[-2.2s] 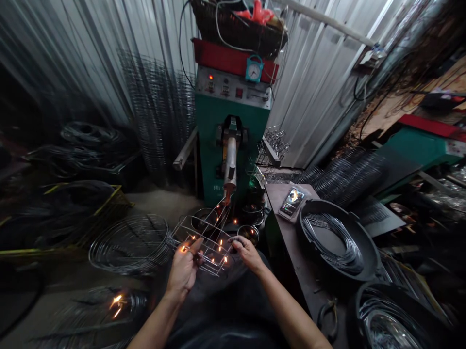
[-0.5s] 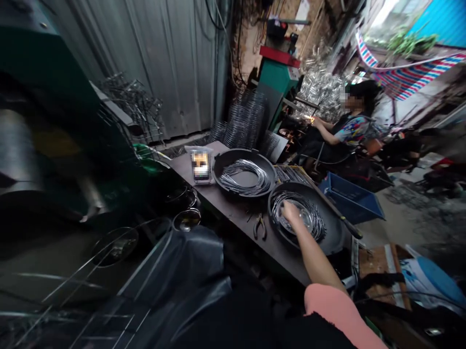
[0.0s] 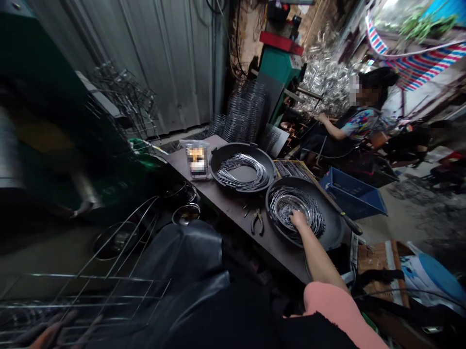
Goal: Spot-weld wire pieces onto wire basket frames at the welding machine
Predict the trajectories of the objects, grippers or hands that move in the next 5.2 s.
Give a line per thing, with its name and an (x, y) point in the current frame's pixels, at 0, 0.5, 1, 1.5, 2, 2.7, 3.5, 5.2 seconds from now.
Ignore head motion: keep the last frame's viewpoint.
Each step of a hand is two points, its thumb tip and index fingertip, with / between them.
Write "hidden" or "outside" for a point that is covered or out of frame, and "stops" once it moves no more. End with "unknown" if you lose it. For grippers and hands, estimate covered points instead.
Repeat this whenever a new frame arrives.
wire basket with long loop handle: hidden (89, 288) (54, 318) (67, 292) (65, 284) (59, 280) (45, 285) hidden
small wire piece: hidden (288, 202) (126, 228) (97, 222) (89, 216) (82, 210) hidden hidden
right hand: (290, 216)/(291, 214) (285, 201)/(286, 202) (130, 228)/(136, 230) (97, 221)/(105, 227) (88, 215)/(97, 220) (83, 208)/(92, 213) (98, 252)/(110, 256) unknown

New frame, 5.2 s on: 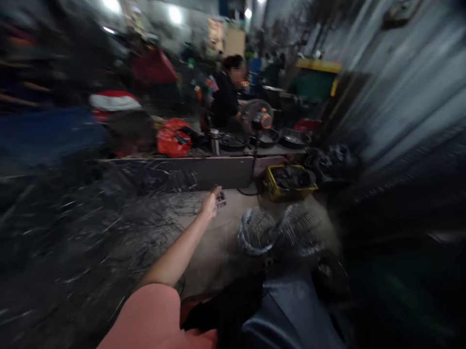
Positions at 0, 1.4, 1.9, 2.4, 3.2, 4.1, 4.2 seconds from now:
stack of nested wire basket frames: (257, 231) hidden (245, 236) (240, 219) hidden (286, 215) (286, 215)

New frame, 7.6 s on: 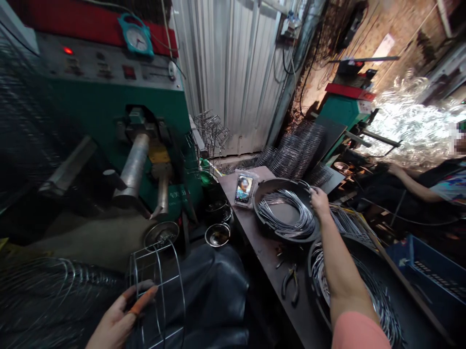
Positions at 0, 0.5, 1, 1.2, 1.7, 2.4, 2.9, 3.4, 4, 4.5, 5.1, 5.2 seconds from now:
round wire basket frame: (157, 296) (123, 320) (128, 314) (132, 316) (125, 319) (132, 268) (130, 255) (131, 251) (129, 249) (132, 243) stops
U-shaped handle wires: (291, 199) (213, 246) (169, 303) (189, 301) (170, 254) (182, 231) (173, 225) (173, 221) (176, 217) (188, 213) (175, 218) (172, 217)
left hand: (151, 304)/(151, 285) (115, 293)/(113, 287) (126, 290)/(125, 283) (131, 296)/(136, 286) (121, 301)/(130, 289) (122, 253)/(128, 250) (127, 238)/(130, 238) (126, 231)/(129, 233) (128, 227)/(127, 230) (125, 229)/(123, 232) (126, 230)/(127, 231) (126, 230)/(127, 232)
right hand: (310, 187)/(308, 187) (259, 237)/(254, 233) (181, 285)/(179, 283) (148, 313)/(152, 305) (182, 240)/(178, 236) (192, 217)/(188, 217) (182, 215)/(179, 215) (182, 211)/(179, 211) (193, 206)/(188, 204) (204, 229)/(202, 223) (180, 215)/(178, 216) (178, 215)/(176, 215)

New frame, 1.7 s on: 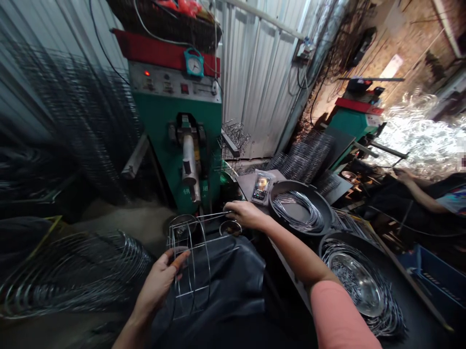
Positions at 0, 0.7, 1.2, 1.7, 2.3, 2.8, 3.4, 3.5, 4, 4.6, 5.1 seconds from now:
round wire basket frame: (189, 267) (187, 235) (184, 226) (184, 223) (182, 222) (183, 219) stops
U-shaped handle wires: (218, 225) (218, 214) (210, 209) (209, 206) (211, 204) (218, 203) (211, 204) (210, 203) (206, 203) (205, 199) (207, 199)
left hand: (189, 251)/(187, 249) (184, 221)/(181, 223) (184, 212)/(181, 215) (183, 207)/(180, 211) (183, 205)/(179, 209) (180, 207)/(175, 210) (182, 207)/(179, 210) (182, 207)/(179, 210) (182, 205)/(179, 209) (181, 200)/(177, 204) (182, 198)/(177, 202)
right hand: (227, 216)/(223, 213) (226, 203)/(223, 204) (218, 201)/(215, 202) (217, 199)/(214, 199) (224, 196)/(220, 195) (231, 217)/(229, 212) (215, 202)/(214, 203) (214, 202)/(212, 202) (212, 201)/(210, 202) (211, 197)/(209, 198) (210, 195)/(209, 196)

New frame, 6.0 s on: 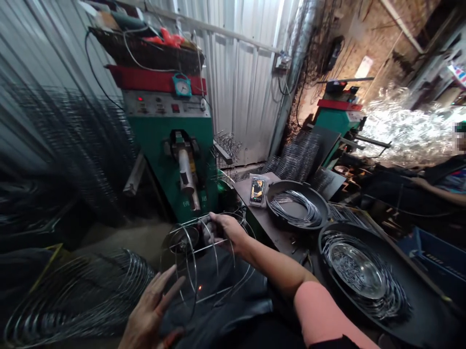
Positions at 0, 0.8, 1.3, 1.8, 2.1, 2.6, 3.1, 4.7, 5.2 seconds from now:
round wire basket frame: (195, 267) (183, 258) (180, 250) (182, 238) (186, 234) (186, 230) (187, 231) (186, 226) (185, 223)
U-shaped handle wires: (237, 247) (222, 235) (209, 237) (206, 222) (206, 218) (207, 213) (208, 213) (207, 211) (207, 208)
left hand: (183, 324)/(181, 286) (175, 270)/(172, 269) (175, 248)/(171, 254) (177, 229)/(176, 235) (180, 224)/(179, 230) (182, 216)/(181, 224) (183, 215)/(181, 225) (181, 213)/(178, 222) (181, 209)/(177, 219)
right hand: (208, 213)/(204, 222) (228, 211)/(225, 209) (217, 231)/(214, 226) (205, 211)/(209, 215) (205, 207)/(209, 212) (204, 204)/(209, 207) (208, 205)/(209, 203) (213, 205)/(218, 208) (211, 202)/(216, 205)

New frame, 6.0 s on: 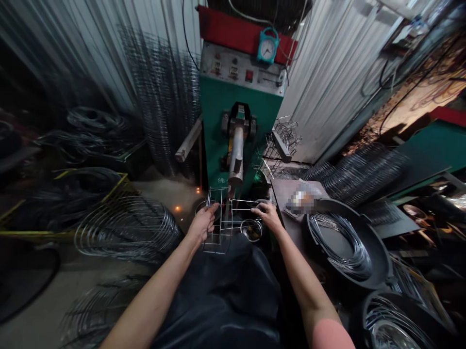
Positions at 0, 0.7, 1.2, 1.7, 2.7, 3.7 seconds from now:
round wire basket frame: (218, 220) (218, 214) (216, 216) (211, 256) (217, 305) (218, 307)
U-shaped handle wires: (244, 210) (244, 205) (243, 208) (247, 231) (228, 225) (226, 221)
left hand: (220, 203)/(213, 210) (220, 194)/(212, 203) (216, 199)/(210, 207) (168, 225)/(168, 219) (216, 217)/(215, 212) (212, 213)/(222, 204)
right hand: (252, 208)/(255, 212) (250, 199)/(253, 204) (250, 206)/(253, 207) (250, 230)/(250, 226) (240, 216)/(237, 214) (244, 214)/(236, 206)

